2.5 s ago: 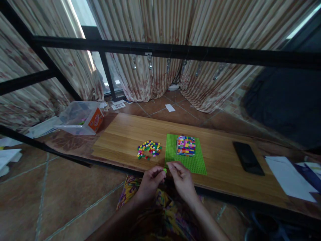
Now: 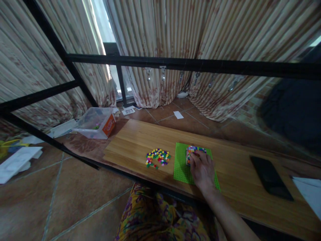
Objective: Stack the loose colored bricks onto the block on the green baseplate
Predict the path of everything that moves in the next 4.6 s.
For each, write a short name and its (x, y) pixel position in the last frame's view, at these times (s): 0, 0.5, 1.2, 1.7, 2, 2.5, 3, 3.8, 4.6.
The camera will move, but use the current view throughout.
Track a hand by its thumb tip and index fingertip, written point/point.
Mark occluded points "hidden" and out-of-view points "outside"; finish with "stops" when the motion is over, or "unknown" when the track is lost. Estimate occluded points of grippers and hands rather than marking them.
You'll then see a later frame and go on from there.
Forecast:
small red brick: hidden hidden hidden hidden (161, 163) (169, 168) (177, 182) (212, 166) (207, 157)
right hand: (192, 159)/(190, 155) (178, 163)/(174, 161) (158, 160)/(157, 156) (159, 159)/(158, 156) (160, 165)/(156, 160) (170, 170)/(168, 172) (179, 184)/(176, 187) (214, 168)/(210, 167) (209, 159)/(204, 159)

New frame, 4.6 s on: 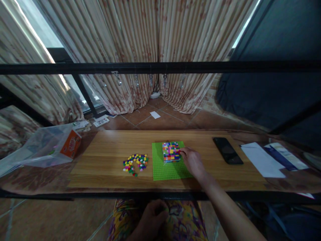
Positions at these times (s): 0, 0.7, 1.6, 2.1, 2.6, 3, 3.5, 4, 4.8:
right hand: (181, 152)/(178, 153) (182, 152)/(180, 152) (187, 152)/(188, 152) (178, 151)/(181, 151) (180, 150)/(180, 152) (179, 150)/(179, 152) (180, 149)/(180, 151) (189, 161)/(188, 157) (183, 165)/(182, 163)

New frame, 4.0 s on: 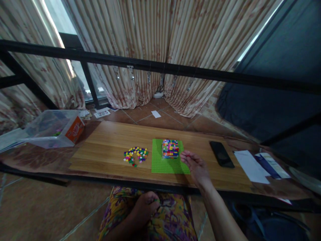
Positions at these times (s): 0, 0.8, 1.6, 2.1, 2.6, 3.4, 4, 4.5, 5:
small lime green brick: hidden hidden hidden hidden hidden (156, 181) (158, 181) (179, 152) (175, 147)
small dark green brick: hidden hidden hidden hidden hidden (152, 182) (154, 183) (158, 197) hidden
left hand: (158, 204)/(158, 204) (157, 206)/(157, 205) (156, 204)/(155, 204) (156, 203)/(155, 204) (156, 202)/(156, 203) (156, 184)/(155, 181) (157, 186)/(156, 186) (159, 203)/(161, 198) (157, 202)/(159, 199)
right hand: (187, 157)/(186, 153) (181, 161)/(179, 159) (176, 149)/(175, 150) (176, 147)/(177, 148) (176, 147)/(177, 149) (160, 180)/(157, 184) (160, 180)/(158, 186) (179, 153)/(179, 153) (175, 147)/(175, 149)

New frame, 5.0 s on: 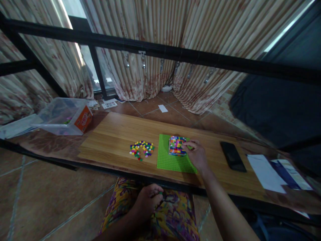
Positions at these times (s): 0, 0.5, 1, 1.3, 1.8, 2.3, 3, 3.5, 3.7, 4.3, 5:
small dark green brick: hidden hidden hidden hidden (161, 186) (158, 174) (179, 156) (179, 144) (179, 144) hidden hidden
left hand: (161, 198)/(163, 195) (160, 198)/(163, 195) (161, 197)/(163, 195) (159, 198)/(163, 196) (162, 187)/(159, 184) (162, 177)/(160, 175) (160, 180)/(158, 179) (162, 197)/(163, 196) (161, 198)/(163, 197) (162, 200)/(163, 198) (134, 171)/(134, 166)
right hand: (183, 145)/(182, 146) (182, 146)/(182, 146) (183, 146)/(184, 145) (183, 145)/(183, 145) (185, 147)/(185, 145) (161, 177)/(159, 174) (180, 157)/(178, 156) (181, 146)/(180, 146) (181, 145)/(180, 145) (180, 145)/(179, 145) (144, 158)/(148, 144)

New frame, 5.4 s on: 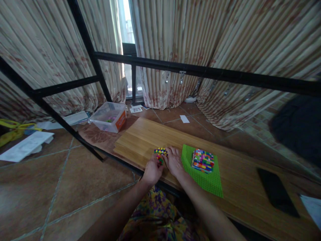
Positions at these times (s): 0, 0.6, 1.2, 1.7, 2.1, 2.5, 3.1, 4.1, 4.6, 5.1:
left hand: (161, 167)/(160, 156) (163, 164)/(162, 155) (161, 168)/(160, 154) (167, 165)/(172, 158) (167, 165)/(171, 158) (167, 165)/(171, 157) (165, 159)/(164, 155) (160, 155)/(162, 156) (158, 156)/(161, 157) (158, 158)/(159, 159)
right hand: (164, 155)/(164, 149) (165, 153)/(164, 151) (173, 167)/(175, 153) (173, 164)/(168, 155) (173, 164)/(167, 157) (174, 163)/(169, 157) (173, 160)/(171, 158) (170, 161)/(168, 160) (166, 156)/(164, 152) (166, 156)/(167, 154)

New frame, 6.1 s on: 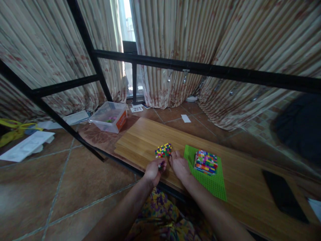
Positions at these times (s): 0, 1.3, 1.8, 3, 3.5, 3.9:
handful of small colored bricks: (161, 167) (163, 167) (164, 166) (158, 166) (154, 164) (152, 161)
left hand: (164, 159)/(165, 160) (166, 159)/(166, 159) (167, 158)/(166, 158) (159, 157)/(162, 157) (156, 157)/(158, 158) (153, 153)/(155, 154)
right hand: (171, 157)/(171, 157) (170, 154)/(172, 156) (174, 149)/(174, 154) (172, 158)/(170, 160) (164, 146)/(164, 141) (162, 148)/(163, 148)

